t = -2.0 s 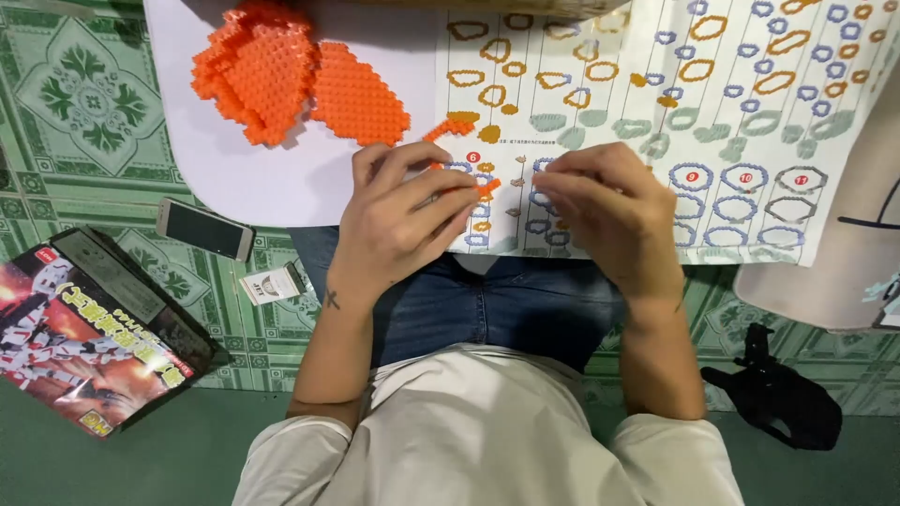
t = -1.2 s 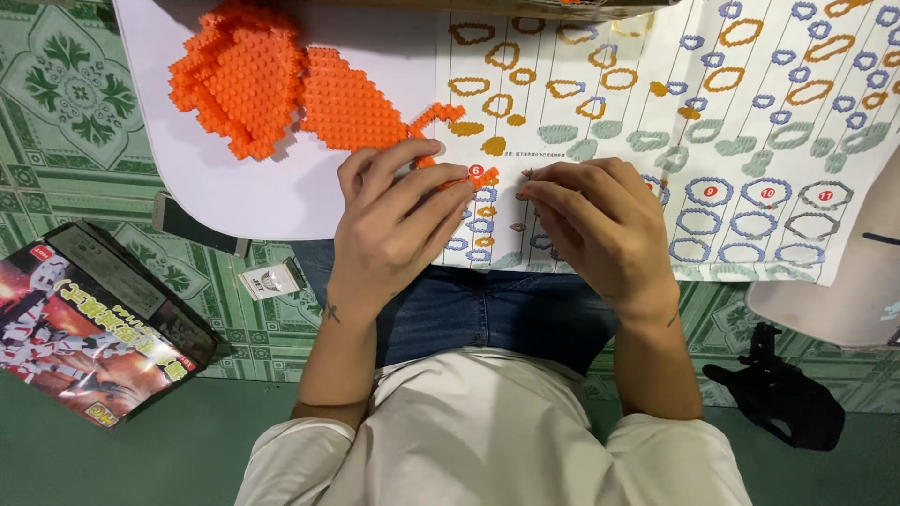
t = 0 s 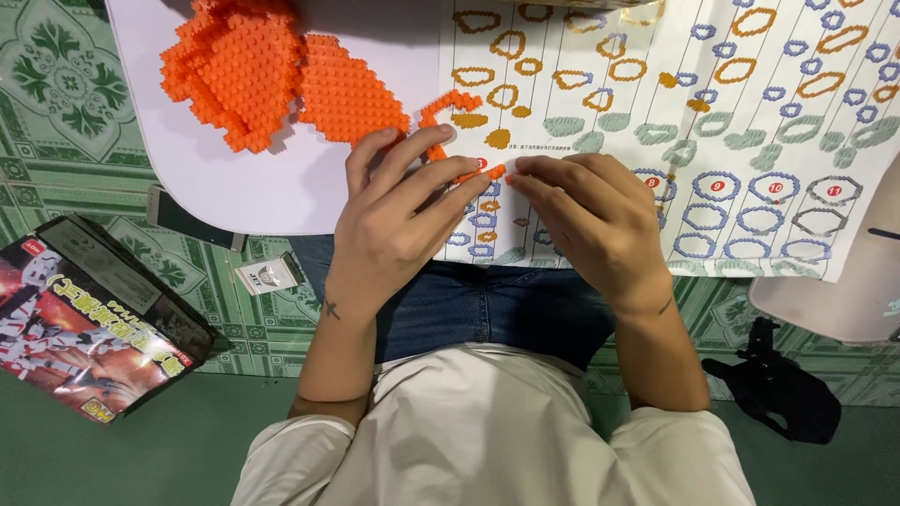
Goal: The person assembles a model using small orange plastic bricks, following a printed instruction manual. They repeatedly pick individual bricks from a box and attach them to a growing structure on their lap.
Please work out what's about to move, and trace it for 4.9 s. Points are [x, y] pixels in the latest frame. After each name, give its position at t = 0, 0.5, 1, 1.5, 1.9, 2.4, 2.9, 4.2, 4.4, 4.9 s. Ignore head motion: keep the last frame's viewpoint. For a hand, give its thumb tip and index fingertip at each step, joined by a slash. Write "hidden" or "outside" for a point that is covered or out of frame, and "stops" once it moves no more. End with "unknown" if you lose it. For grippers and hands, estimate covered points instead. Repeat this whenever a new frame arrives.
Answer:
curved orange brick strip: [429, 124] [433, 147] [433, 151] [433, 160] [433, 164] [436, 163] [453, 147] [429, 248] stops
small orange brick: [508, 171] [503, 171] [501, 175] [500, 184] [499, 188] [541, 193] [537, 199] [536, 234] stops
left hand: [472, 197]/[484, 176] [475, 194]/[483, 178] [475, 194]/[482, 181] [470, 197]/[480, 188] [470, 201]/[481, 189] [482, 198]/[489, 167] [503, 201]/[493, 185] [517, 256]/[518, 245] stops
right hand: [522, 181]/[516, 174] [516, 178]/[508, 172] [525, 188]/[507, 179] [515, 194]/[509, 186] [518, 196]/[510, 190] [539, 200]/[534, 188] [540, 211]/[542, 190] [536, 245]/[544, 223] [537, 245]/[547, 226] [534, 242]/[539, 225]

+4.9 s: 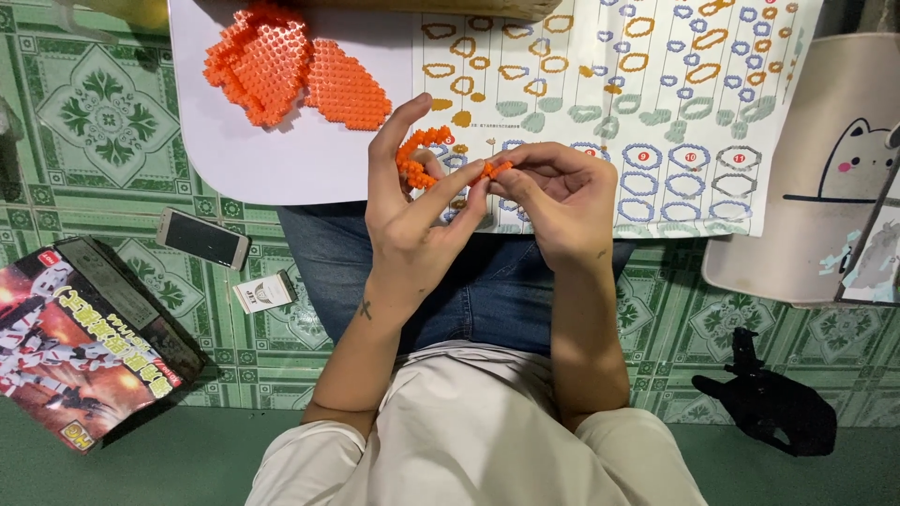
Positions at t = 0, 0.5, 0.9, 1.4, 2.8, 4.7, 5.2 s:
curved orange brick strip: [415, 171] [415, 170] [420, 167] [448, 144] [427, 109] [427, 110] [418, 116]
left hand: [485, 184]/[487, 159] [480, 175]/[490, 153] [482, 173]/[485, 151] [490, 161]/[488, 139] [490, 187]/[487, 133] [493, 175]/[498, 128] [480, 175]/[487, 134]
right hand: [502, 177]/[505, 161] [501, 175]/[505, 159] [497, 168]/[506, 137] [501, 159]/[503, 157] outside unknown

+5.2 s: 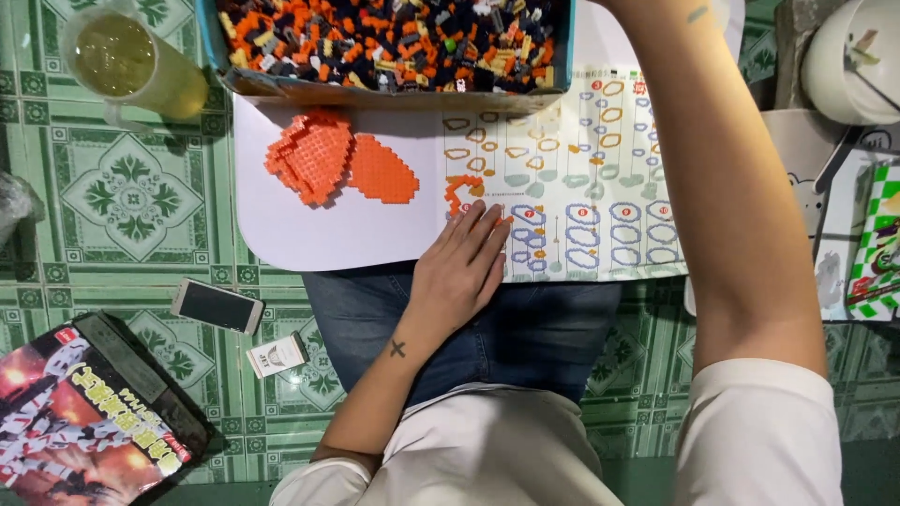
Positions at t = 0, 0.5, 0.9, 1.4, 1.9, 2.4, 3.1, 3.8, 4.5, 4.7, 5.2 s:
curved orange brick strip: [454, 205] [470, 202] [475, 196] stops
left hand: [505, 248]/[511, 217] [489, 243]/[497, 225] [495, 228]/[497, 215] [491, 226]/[493, 216] [487, 221]/[492, 211] [485, 223]/[492, 211] [481, 221]/[490, 209] [482, 219]/[491, 208] [490, 236]/[493, 219] [488, 236]/[490, 219] [483, 231]/[483, 215]

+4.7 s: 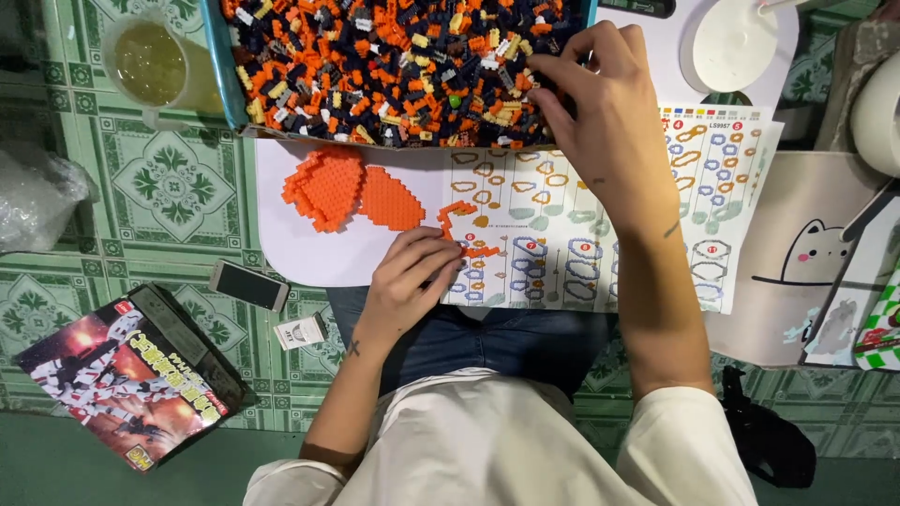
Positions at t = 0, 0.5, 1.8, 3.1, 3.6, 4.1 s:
curved orange brick strip: [447, 228] [444, 221] [435, 236] [437, 241] [432, 226] [429, 215]
left hand: [458, 265]/[460, 251] [456, 258]/[456, 243] [446, 269]/[448, 254] [440, 273]/[444, 259] [472, 265]/[478, 258] [470, 251]/[470, 252]
right hand: [540, 89]/[530, 60] [545, 122]/[543, 113] [385, 41]/[377, 24] [393, 78]/[387, 60] [516, 254]/[505, 252] [508, 257]/[502, 254]

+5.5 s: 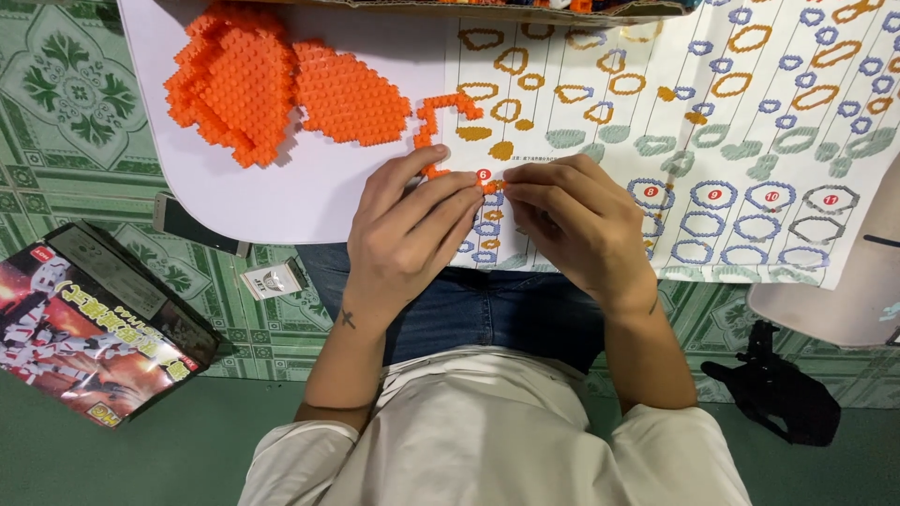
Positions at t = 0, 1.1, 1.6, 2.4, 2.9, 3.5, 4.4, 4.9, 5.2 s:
curved orange brick strip: [425, 138] [426, 139] [428, 141] [431, 155] [426, 145] stops
left hand: [478, 192]/[483, 187] [479, 192]/[482, 187] [482, 195]/[484, 192] [479, 222]/[480, 207] [477, 210]/[480, 194] [479, 201]/[497, 188] stops
right hand: [509, 185]/[509, 189] [502, 190]/[506, 190] [497, 203]/[496, 200] unknown

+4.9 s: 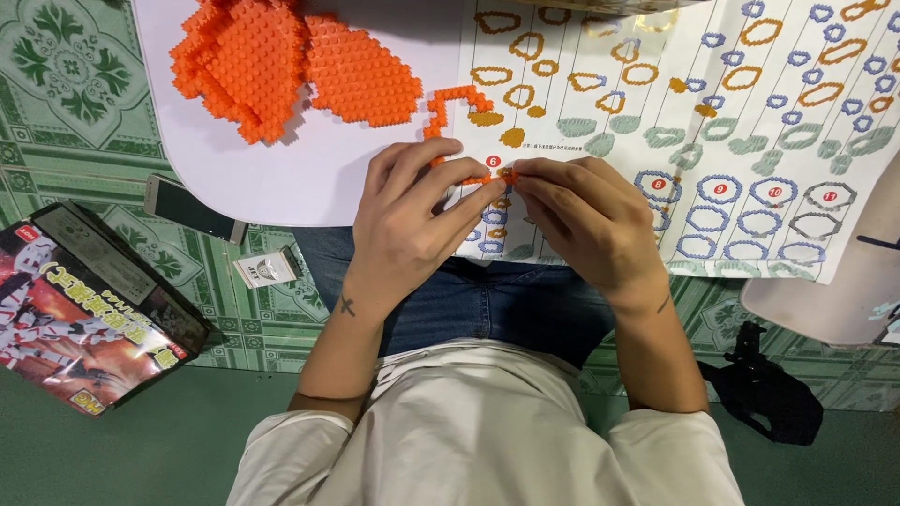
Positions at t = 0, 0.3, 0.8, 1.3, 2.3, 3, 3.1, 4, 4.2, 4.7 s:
small orange brick: [509, 177] [510, 176] [509, 176] [510, 178] [509, 207] [510, 195] [509, 195] [506, 197] [505, 197] hidden
right hand: [528, 182]/[521, 181] [529, 182]/[519, 182] [528, 183]/[522, 183] [528, 181]/[521, 181] [516, 209]/[517, 204] [521, 209]/[522, 197] [521, 210]/[522, 198] [516, 207]/[518, 197] [515, 207]/[521, 198] [529, 191]/[522, 201]

